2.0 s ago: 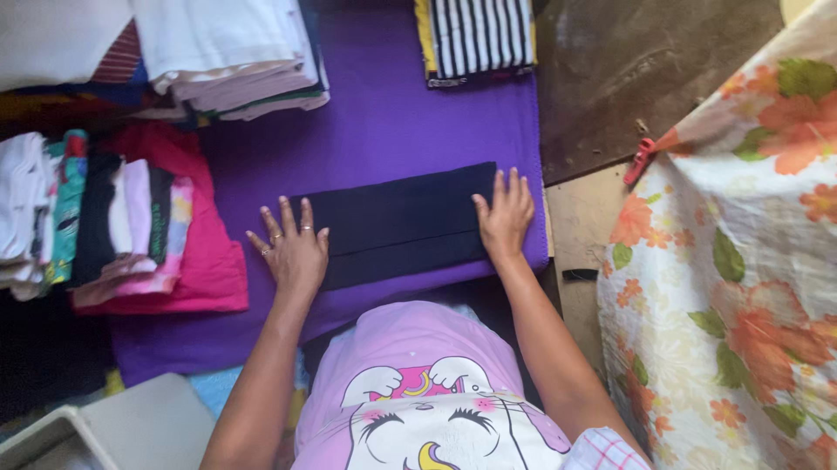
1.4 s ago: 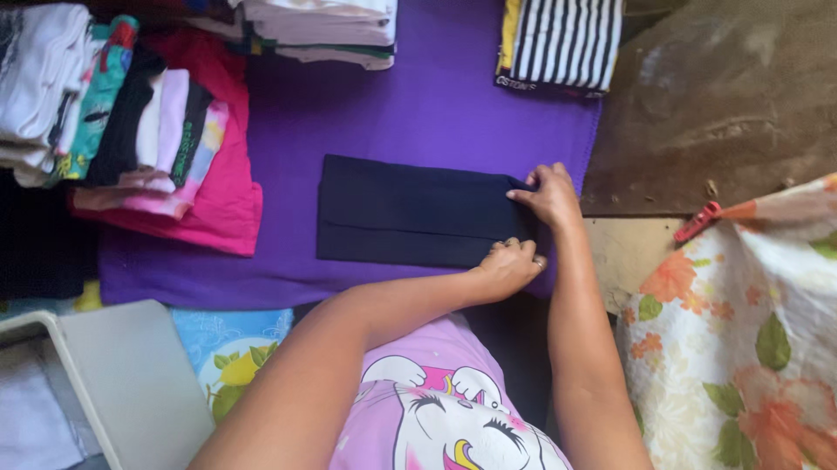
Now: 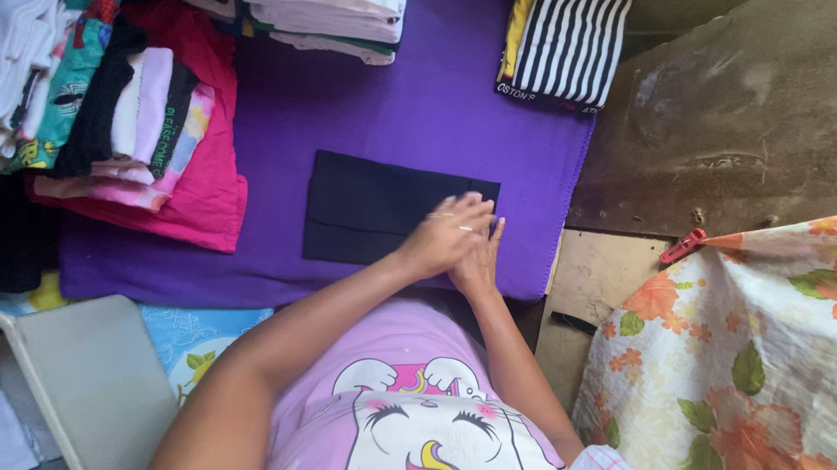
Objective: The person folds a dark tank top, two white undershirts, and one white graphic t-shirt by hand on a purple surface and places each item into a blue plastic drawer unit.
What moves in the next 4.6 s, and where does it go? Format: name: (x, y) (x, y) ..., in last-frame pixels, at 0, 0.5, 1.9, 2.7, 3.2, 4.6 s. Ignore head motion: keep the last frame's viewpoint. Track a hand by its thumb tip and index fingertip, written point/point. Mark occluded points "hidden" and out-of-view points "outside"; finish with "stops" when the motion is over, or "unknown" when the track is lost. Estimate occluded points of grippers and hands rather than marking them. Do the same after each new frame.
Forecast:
dark navy tank top: (396, 211) (412, 211) (354, 216) (349, 218) (382, 210) (365, 212)
left hand: (472, 238)/(485, 211) (494, 244)/(499, 207) (333, 229)/(331, 223) (321, 232)/(304, 225) (382, 210)/(377, 172) (342, 202)/(325, 180)
right hand: (441, 239)/(460, 204) (490, 236)/(509, 227) (319, 164)/(334, 144) (363, 282)/(374, 236) (411, 271)/(402, 239) (379, 213)/(411, 166)

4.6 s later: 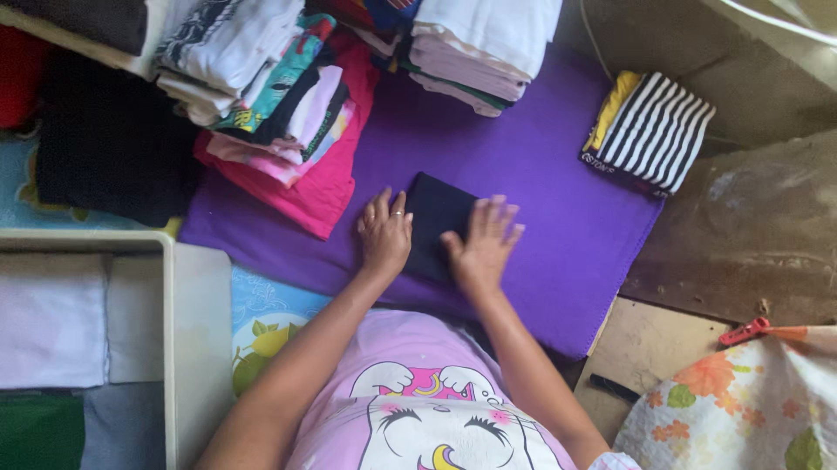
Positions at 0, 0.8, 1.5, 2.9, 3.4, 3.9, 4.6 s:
dark navy tank top: (438, 228) (445, 253) outside outside outside stops
white undershirt: (490, 26) (490, 26) (490, 26) (490, 26) (490, 26) outside (481, 214)
left hand: (411, 216)/(401, 194) (432, 242)/(424, 227) outside outside unknown
right hand: (441, 235)/(481, 201) (418, 253)/(389, 208) outside outside (439, 166)/(431, 159) (464, 82)/(480, 6) (506, 186)/(507, 169)

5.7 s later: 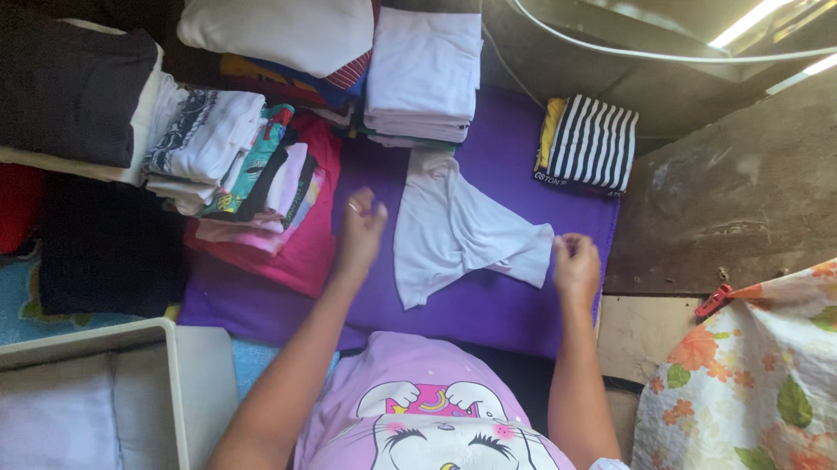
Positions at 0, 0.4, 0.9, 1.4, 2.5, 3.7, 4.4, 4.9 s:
white undershirt: (458, 232) (444, 234) (470, 210) (470, 240) (468, 241) (521, 263) (621, 248) (615, 237)
left hand: (383, 208)/(365, 191) (395, 273)/(382, 269) (423, 270)/(418, 253) (437, 222)/(436, 204) (310, 218)/(303, 213) (448, 253)/(457, 255) (450, 66)/(422, 53) (463, 82)/(451, 81)
right hand: (556, 238)/(565, 239) (496, 252)/(496, 243) (510, 264)/(533, 240) (502, 345)/(492, 341) (566, 274)/(582, 267) (573, 310)/(561, 301) outside outside

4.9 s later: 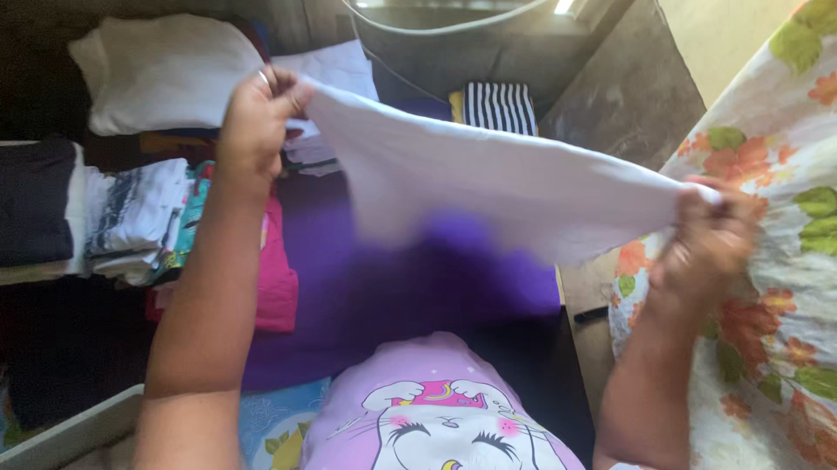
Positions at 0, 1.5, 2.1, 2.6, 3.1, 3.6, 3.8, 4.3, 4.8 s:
white undershirt: (497, 183) (432, 220) (402, 218) (406, 216) (402, 211) (401, 214) (392, 226) (439, 229) (449, 228)
left hand: (309, 96)/(300, 98) (473, 310)/(476, 299) (397, 280)/(399, 277) (405, 294)/(396, 282) (420, 295)/(426, 286) (369, 270)/(367, 263) (325, 243)/(306, 236) (403, 290)/(407, 285) (422, 292)/(421, 284)
right hand: (683, 193)/(697, 200) (527, 260)/(523, 253) (449, 179)/(455, 166) (445, 206)/(453, 183) (477, 203)/(494, 186) (450, 177)/(440, 161) (398, 154)/(375, 144) (477, 195)/(468, 190) (492, 206)/(483, 191)

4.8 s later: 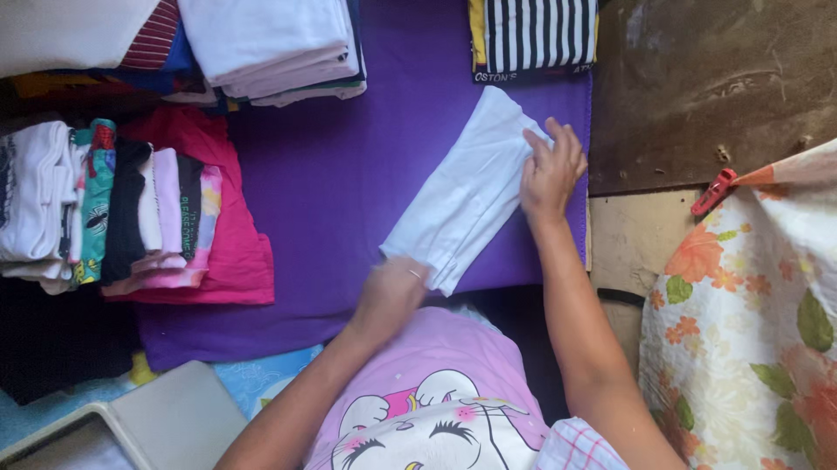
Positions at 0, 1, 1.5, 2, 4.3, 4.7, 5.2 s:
white undershirt: (464, 193) (493, 186) (464, 222) (469, 192) (54, 330) stops
white undershirt: (264, 31) (264, 31) (264, 31) (264, 31) outside (217, 8) (435, 396)
left hand: (420, 280)/(419, 269) (408, 249)/(401, 244) (444, 203)/(453, 223) (442, 182)/(437, 170) outside (71, 331)/(14, 320) (413, 344)/(416, 305)
right hand: (530, 160)/(522, 136) (421, 305)/(420, 243) (450, 287)/(435, 267) (443, 219)/(461, 171) (360, 4)/(374, 13) (282, 82)/(294, 69) (453, 315)/(460, 295)

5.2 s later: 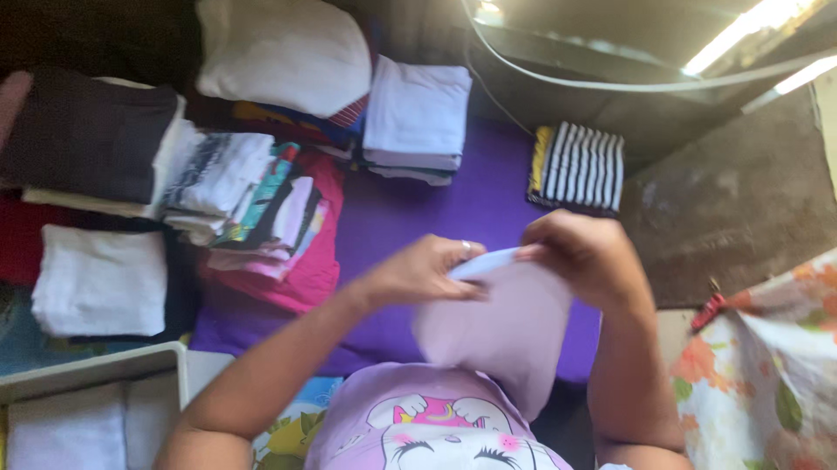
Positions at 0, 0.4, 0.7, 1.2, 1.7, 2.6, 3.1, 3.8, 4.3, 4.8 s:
white undershirt: (494, 320) (530, 215) (529, 212) (459, 246) (457, 257) (459, 256) (450, 262) (442, 259) (499, 188) (452, 273)
left hand: (474, 295)/(477, 274) (426, 149)/(433, 144) (376, 225)/(406, 213) (346, 295)/(363, 289) (419, 281)/(422, 251) (396, 287)/(400, 279) (512, 333)/(518, 303) (432, 258)/(424, 264) (371, 194)/(377, 171) (365, 326)/(370, 319)
right hand: (520, 258)/(528, 244) (672, 232)/(670, 225) (636, 316)/(626, 290) (527, 332)/(521, 326) (460, 312)/(479, 283) (527, 296)/(552, 284) (524, 299)/(538, 282) (504, 290)/(501, 278) (639, 244)/(652, 230) (508, 349)/(499, 334)

